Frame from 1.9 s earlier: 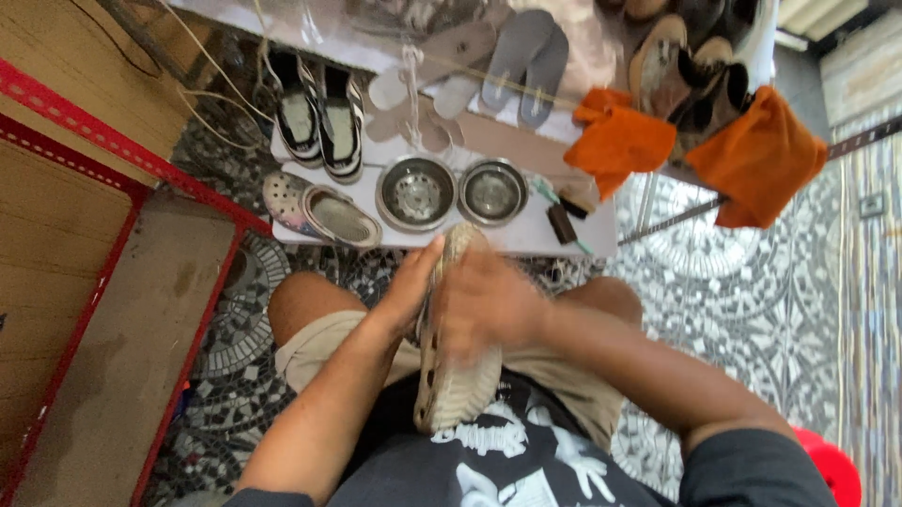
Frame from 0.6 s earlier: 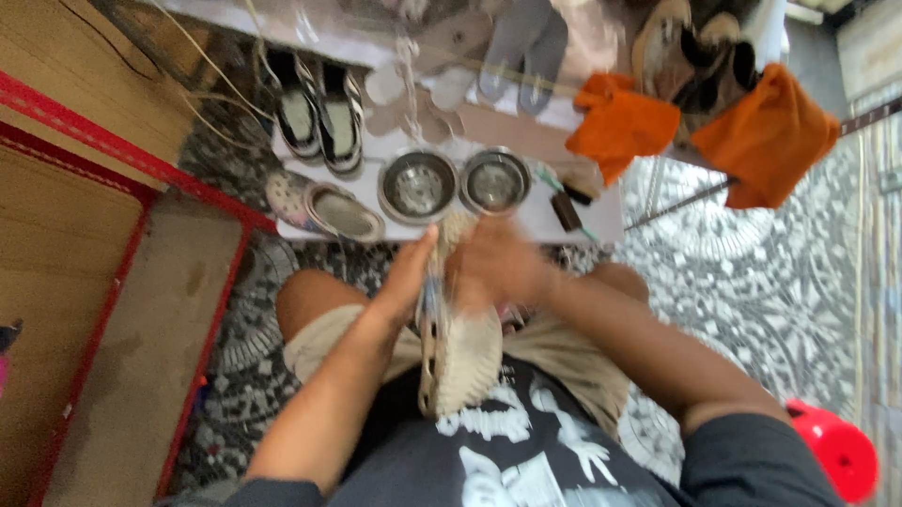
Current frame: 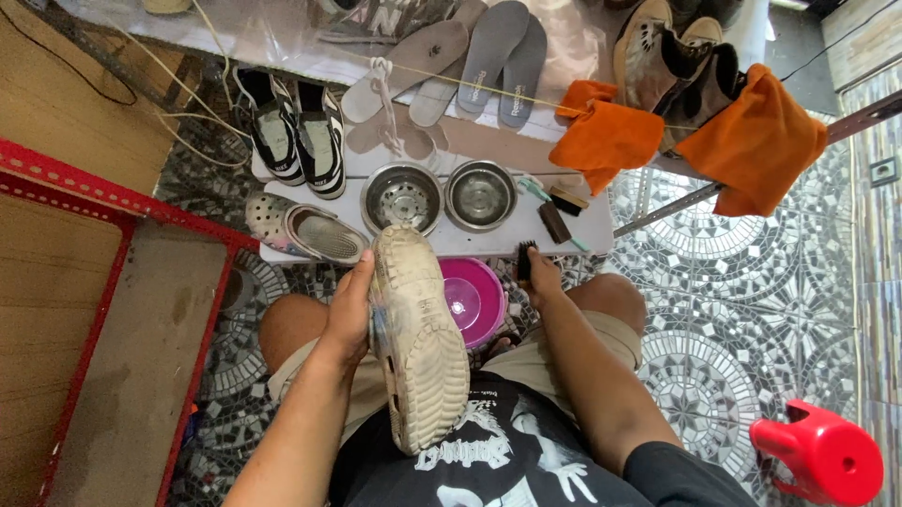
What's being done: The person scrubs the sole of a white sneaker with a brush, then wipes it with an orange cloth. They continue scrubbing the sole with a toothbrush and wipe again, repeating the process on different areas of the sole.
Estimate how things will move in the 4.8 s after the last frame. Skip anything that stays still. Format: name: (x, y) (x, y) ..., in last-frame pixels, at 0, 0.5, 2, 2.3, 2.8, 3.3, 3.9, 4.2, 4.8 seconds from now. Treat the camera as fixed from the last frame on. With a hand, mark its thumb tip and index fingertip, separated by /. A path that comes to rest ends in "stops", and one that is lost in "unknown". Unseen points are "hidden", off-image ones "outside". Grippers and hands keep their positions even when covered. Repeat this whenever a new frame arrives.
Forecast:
off-white clog shoe: (419, 338) (421, 334) (426, 369) (411, 349) (428, 386) (426, 366) (423, 379) (380, 349) (300, 291)
wooden brush with black bristles: (526, 261) (525, 226) (520, 232) stops
orange cloth: (754, 144) (754, 144) (435, 312) (423, 337) (424, 292) (423, 251) (436, 368) (456, 412) (639, 258)
left hand: (377, 255)/(391, 255) (381, 252)/(399, 246) (392, 252)/(399, 289) (367, 265)/(391, 283) (388, 265)/(437, 275) (383, 285)/(425, 303) (370, 310)/(402, 302) (301, 299)/(338, 276) (196, 294)/(212, 265)
right hand: (528, 243)/(532, 258) (521, 231)/(542, 224) (437, 357)/(431, 351) (434, 392)/(422, 383) (407, 325)/(388, 270) (419, 204)/(413, 210) (445, 352)/(458, 368) (448, 422)/(464, 421) (682, 213)/(681, 216)

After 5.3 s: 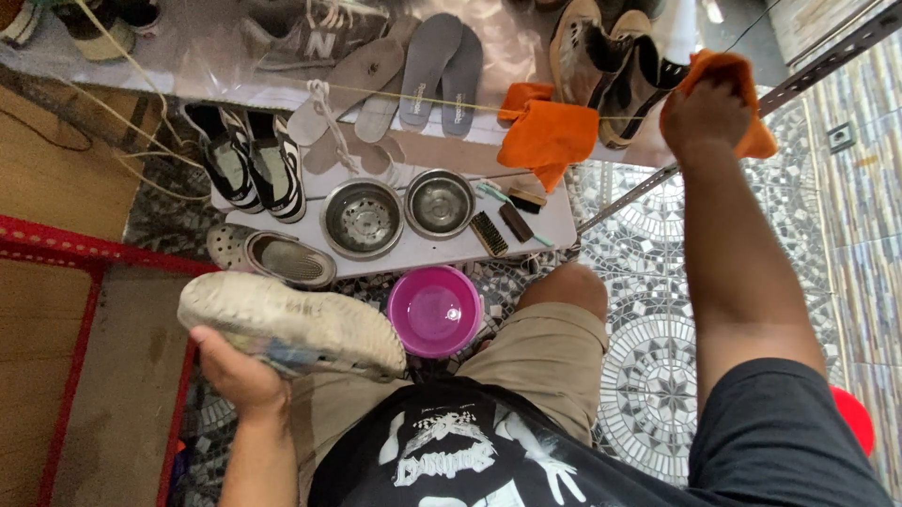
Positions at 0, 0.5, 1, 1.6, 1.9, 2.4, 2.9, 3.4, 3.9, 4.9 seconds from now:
off-white clog shoe: (292, 327) (306, 305) (271, 279) (296, 333) (312, 329) (323, 351) (357, 365) (365, 365) (371, 368) (391, 368)
orange cloth: (722, 99) (697, 115) (676, 135) stops
mint-green toothbrush-style brush: (509, 208) (509, 208) (509, 208) (507, 199) (506, 197) (457, 226) (448, 213) (463, 212) (460, 221) (393, 347)
left hand: (199, 340)/(223, 313) (237, 316)/(247, 277) (230, 307)/(245, 274) (187, 295)/(224, 279) (220, 287)/(254, 275) (229, 311)/(263, 305) (278, 298)/(314, 303) (312, 312)/(335, 331) (332, 299)/(350, 333) (359, 299)/(376, 329)
right hand: (679, 91)/(709, 97) (703, 98)/(734, 72) (543, 240)/(548, 232) (537, 235)/(545, 225) (538, 235)/(540, 233) (484, 249)/(492, 251) (476, 237)/(482, 241) (487, 242)/(487, 245) (494, 245)/(489, 243) (444, 278)/(468, 301)

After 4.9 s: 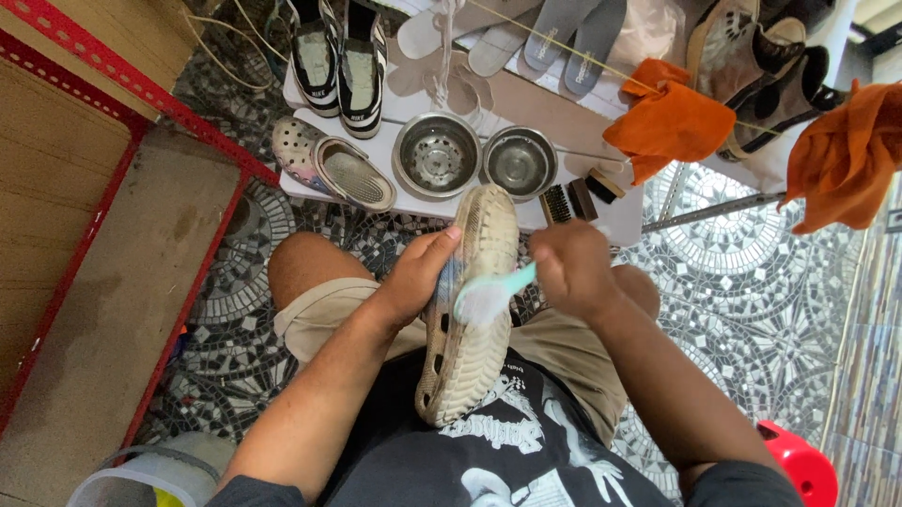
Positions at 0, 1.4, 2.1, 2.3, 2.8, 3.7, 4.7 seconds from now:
mint-green toothbrush-style brush: (507, 286) (531, 258) (536, 238) (530, 252) (532, 243) (533, 256) (510, 280)
left hand: (455, 229)/(462, 264) (468, 238)/(480, 267) (458, 241)/(462, 274) (459, 245)/(463, 275) (469, 242)/(473, 275) (464, 234)/(473, 261) (453, 238)/(456, 270)
right hand: (546, 232)/(554, 263) (559, 224)/(561, 245) (561, 209)/(562, 227) (557, 221)/(558, 245) (557, 213)/(560, 229) (554, 221)/(561, 233) (551, 217)/(555, 237)

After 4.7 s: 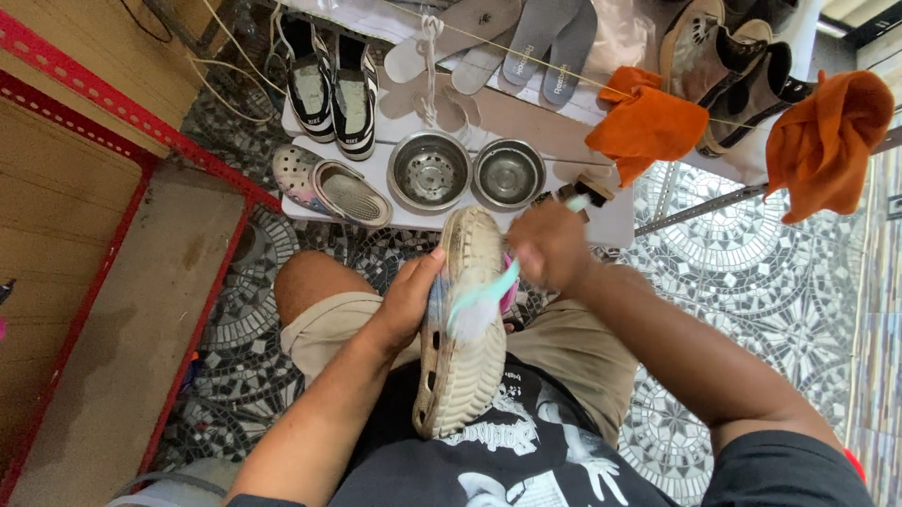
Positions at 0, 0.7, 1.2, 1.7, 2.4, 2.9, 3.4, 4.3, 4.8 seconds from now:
off-white clog shoe: (462, 324) (461, 323) (461, 318) (461, 321) (461, 316) (440, 320) (434, 317) (438, 315) (454, 325)
mint-green toothbrush-style brush: (499, 287) (494, 286) (487, 293) (491, 293) (487, 295) (498, 254) (532, 202) (538, 199) (484, 299)
left hand: (441, 250)/(446, 280) (444, 248)/(447, 279) (444, 246)/(450, 277) (443, 248)/(447, 276) (443, 242)/(446, 265) (406, 242)/(414, 274) (396, 244)/(400, 277) (405, 248)/(410, 282) (434, 255)/(444, 289)
right hand: (530, 222)/(538, 242) (524, 234)/(535, 249) (523, 236)/(526, 256) (528, 237)/(533, 256) (524, 244)/(525, 267) (509, 255)/(523, 280) (536, 218)/(546, 234) (558, 207)/(539, 247) (507, 265)/(522, 292)

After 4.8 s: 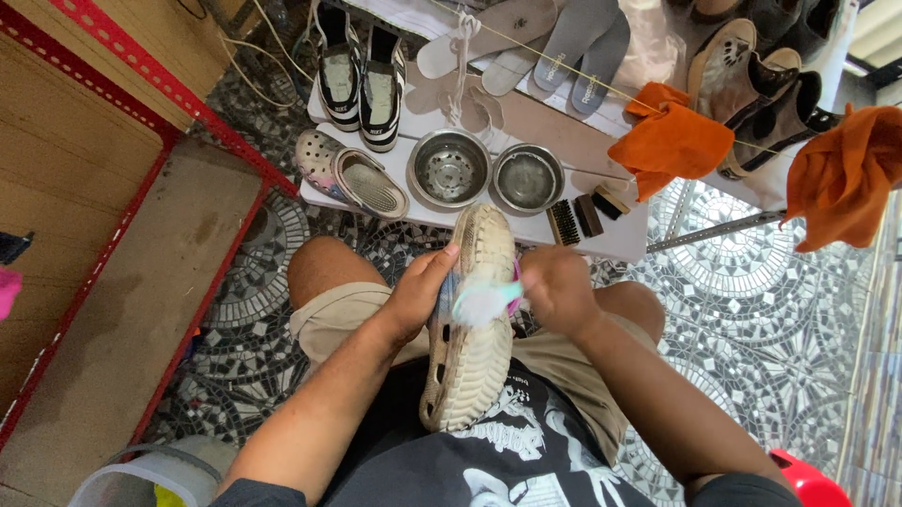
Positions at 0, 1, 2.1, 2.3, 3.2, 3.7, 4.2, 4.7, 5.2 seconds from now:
mint-green toothbrush-style brush: (500, 296) (510, 297) (514, 307) (521, 309) (495, 318) (498, 315) (522, 310) (529, 306) (517, 313)
left hand: (455, 247)/(462, 282) (453, 254)/(459, 286) (447, 244)/(479, 266) (439, 251)/(485, 253) (415, 265)/(459, 262) (424, 257)/(473, 255) (429, 262)/(472, 263) (434, 253)/(481, 252) (433, 258)/(478, 259)
right hand: (527, 264)/(538, 292) (520, 294)/(538, 276) (534, 299)/(542, 299) (547, 302)/(546, 305) (531, 304)/(541, 309) (531, 305)/(542, 311) (540, 307)/(548, 310) (545, 302)/(552, 304) (536, 310)/(538, 312)

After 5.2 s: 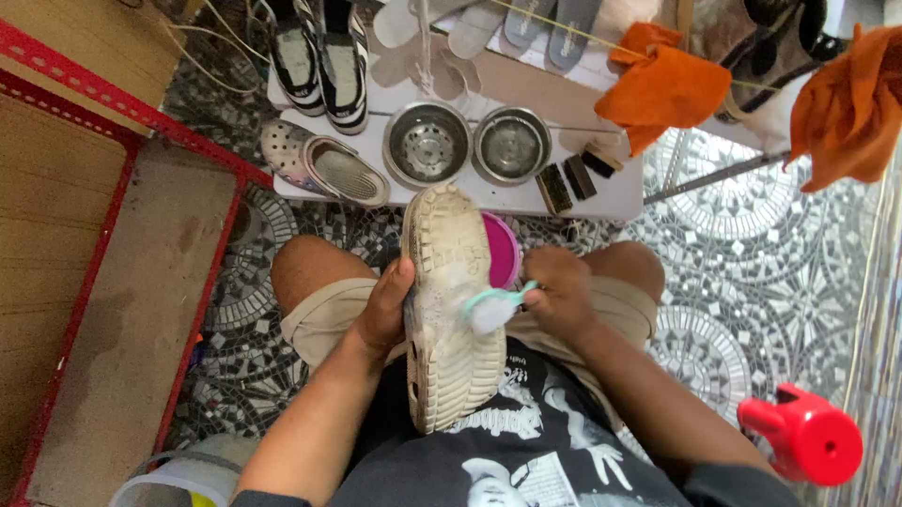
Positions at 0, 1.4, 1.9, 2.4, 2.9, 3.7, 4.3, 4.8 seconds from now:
mint-green toothbrush-style brush: (506, 301) (509, 290) (495, 300) (488, 303) (496, 290) (502, 285) (486, 295) (501, 289)
left hand: (410, 256)/(459, 250) (414, 258)/(448, 274) (417, 249)/(445, 279) (418, 258)/(456, 270) (409, 255)/(449, 255) (409, 252)/(450, 262) (410, 250)/(458, 251) (402, 257)/(438, 262)
right hand: (524, 299)/(528, 296) (531, 286)/(534, 296) (520, 290)/(524, 297) (524, 291)/(517, 300) (528, 284)/(530, 294) (528, 270)/(529, 289) (521, 283)/(521, 290) (525, 274)/(525, 293)

